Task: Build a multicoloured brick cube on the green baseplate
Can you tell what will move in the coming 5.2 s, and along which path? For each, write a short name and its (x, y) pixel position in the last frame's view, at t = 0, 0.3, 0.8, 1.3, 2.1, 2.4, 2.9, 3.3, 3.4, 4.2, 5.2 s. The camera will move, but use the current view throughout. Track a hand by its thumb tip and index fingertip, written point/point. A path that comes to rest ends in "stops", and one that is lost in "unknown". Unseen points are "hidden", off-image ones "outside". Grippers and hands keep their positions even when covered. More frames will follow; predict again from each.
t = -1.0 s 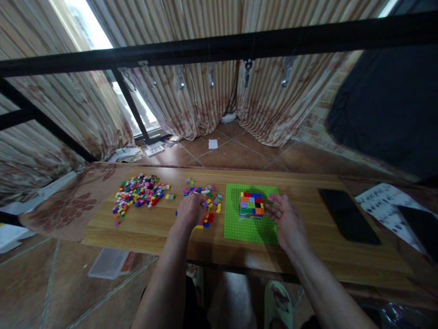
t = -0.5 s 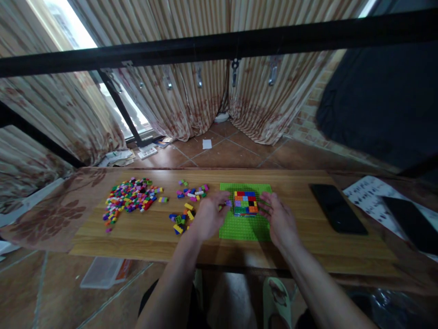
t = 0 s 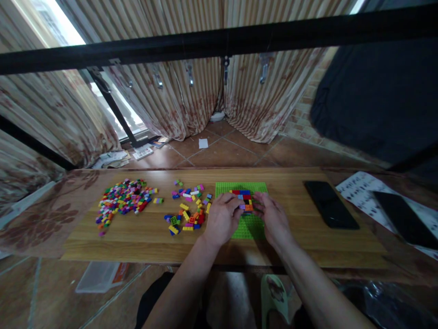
left hand: (242, 210)/(246, 206) (243, 210)/(246, 208) (241, 210)/(243, 202) (239, 210)/(240, 193) (196, 194)/(194, 184) (187, 202)/(191, 201) (171, 213)/(177, 208) (172, 224)/(176, 217) (172, 227)/(176, 218) (175, 207)/(176, 209) (171, 216)/(181, 211)
right hand: (263, 192)/(255, 196) (262, 192)/(254, 196) (244, 202)/(251, 194) (242, 203)/(249, 193) (252, 195)/(252, 195) stops

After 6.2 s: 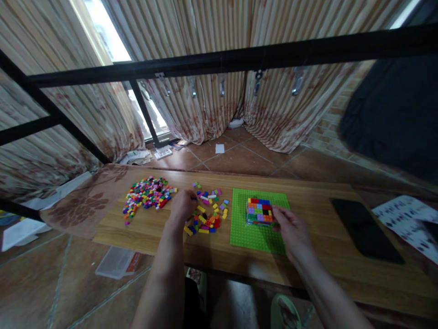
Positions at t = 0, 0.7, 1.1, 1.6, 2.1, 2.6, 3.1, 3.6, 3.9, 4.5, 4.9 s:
dark purple brick: hidden hidden hidden (207, 191) (231, 201) (249, 214) stops
left hand: (193, 202)/(196, 199) (204, 194)/(206, 194) (204, 195)/(208, 191) (210, 193)/(213, 189) (230, 204)/(237, 205) (247, 216)/(255, 209) (250, 216)/(256, 205) (250, 216)/(253, 205) (247, 216)/(251, 204) (252, 211)/(249, 205) (244, 204)/(245, 201)
right hand: (273, 208)/(270, 208) (272, 210)/(269, 209) (271, 210)/(269, 209) (272, 209)/(269, 208) (272, 209)/(269, 208) (272, 209)/(269, 208) (271, 208)/(269, 208) (257, 211)/(270, 202) (257, 209)/(267, 203) (257, 210)/(267, 203) (271, 204)/(268, 206)

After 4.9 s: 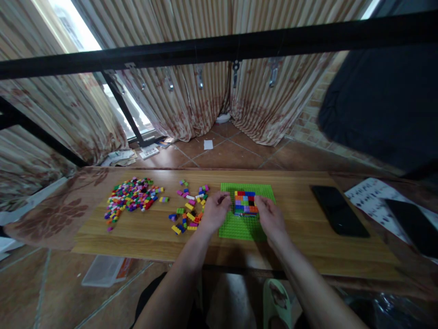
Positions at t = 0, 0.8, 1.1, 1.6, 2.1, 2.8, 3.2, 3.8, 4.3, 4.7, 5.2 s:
long magenta brick: (205, 188) (206, 188) (206, 184) (239, 201) (244, 211) (249, 210) (248, 210) (241, 212) (236, 211) (238, 210) (240, 209)
left hand: (231, 198)/(232, 195) (208, 190)/(207, 187) (207, 187)/(209, 184) (238, 200)/(239, 195) (246, 212)/(245, 210) (241, 206)/(239, 205) (210, 212)/(217, 213) (236, 206)/(236, 217) (235, 211)/(234, 215) (236, 208)/(237, 212) (238, 207)/(238, 212)
right hand: (256, 196)/(254, 198) (257, 199)/(255, 199) (257, 199)/(255, 199) (249, 209)/(246, 195) (243, 216)/(241, 218) (248, 211)/(247, 212) (246, 214)/(244, 208) (243, 213)/(241, 213) (258, 203)/(255, 203) (258, 203)/(257, 202) (255, 203)/(253, 203)

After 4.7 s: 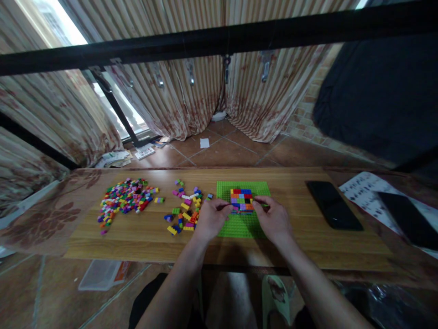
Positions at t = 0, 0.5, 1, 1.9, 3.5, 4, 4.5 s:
left hand: (232, 206)/(234, 210) (234, 206)/(234, 210) (236, 205)/(233, 209) (218, 187)/(227, 185) unknown
right hand: (254, 201)/(253, 199) (251, 201)/(250, 200) (242, 203)/(250, 197) (264, 189)/(255, 184) (226, 212)/(232, 192) (224, 220)/(230, 196) (206, 212)/(203, 204)

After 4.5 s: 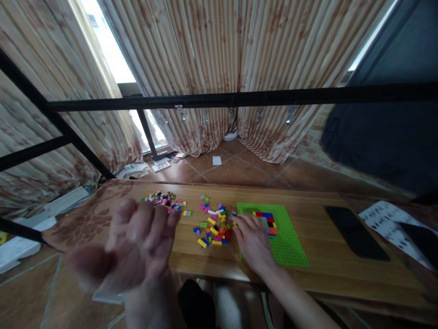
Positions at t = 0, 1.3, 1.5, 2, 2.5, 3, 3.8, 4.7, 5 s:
lime green brick: hidden (273, 203) (268, 207) (269, 213) stops
right hand: (235, 227)/(231, 220) (277, 206)/(272, 202) (272, 209)/(267, 205) (274, 215)/(267, 211) (272, 215)/(265, 211) (272, 215)/(266, 211) (273, 211)/(267, 214) stops

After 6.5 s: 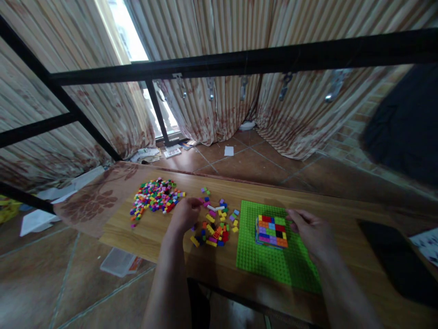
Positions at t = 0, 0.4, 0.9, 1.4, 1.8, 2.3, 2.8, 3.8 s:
small pink brick: hidden hidden hidden (207, 202) (209, 199) (266, 213) (285, 203) (269, 214)
small pink brick: hidden hidden hidden (206, 202) (208, 199) (262, 212) (248, 203) (247, 211)
left hand: (199, 208)/(204, 207) (190, 207)/(194, 200) (202, 204)/(205, 203) (206, 202)/(207, 202) (213, 200)/(213, 199) (269, 217)/(265, 205) (256, 205)/(251, 203) (254, 210)/(259, 214)
right hand: (287, 210)/(286, 212) (283, 210)/(281, 212) (281, 210)/(279, 212) (282, 207)/(279, 210) (288, 205)/(283, 208) (271, 216)/(265, 207) (285, 207)/(279, 202) (272, 216)/(260, 211)

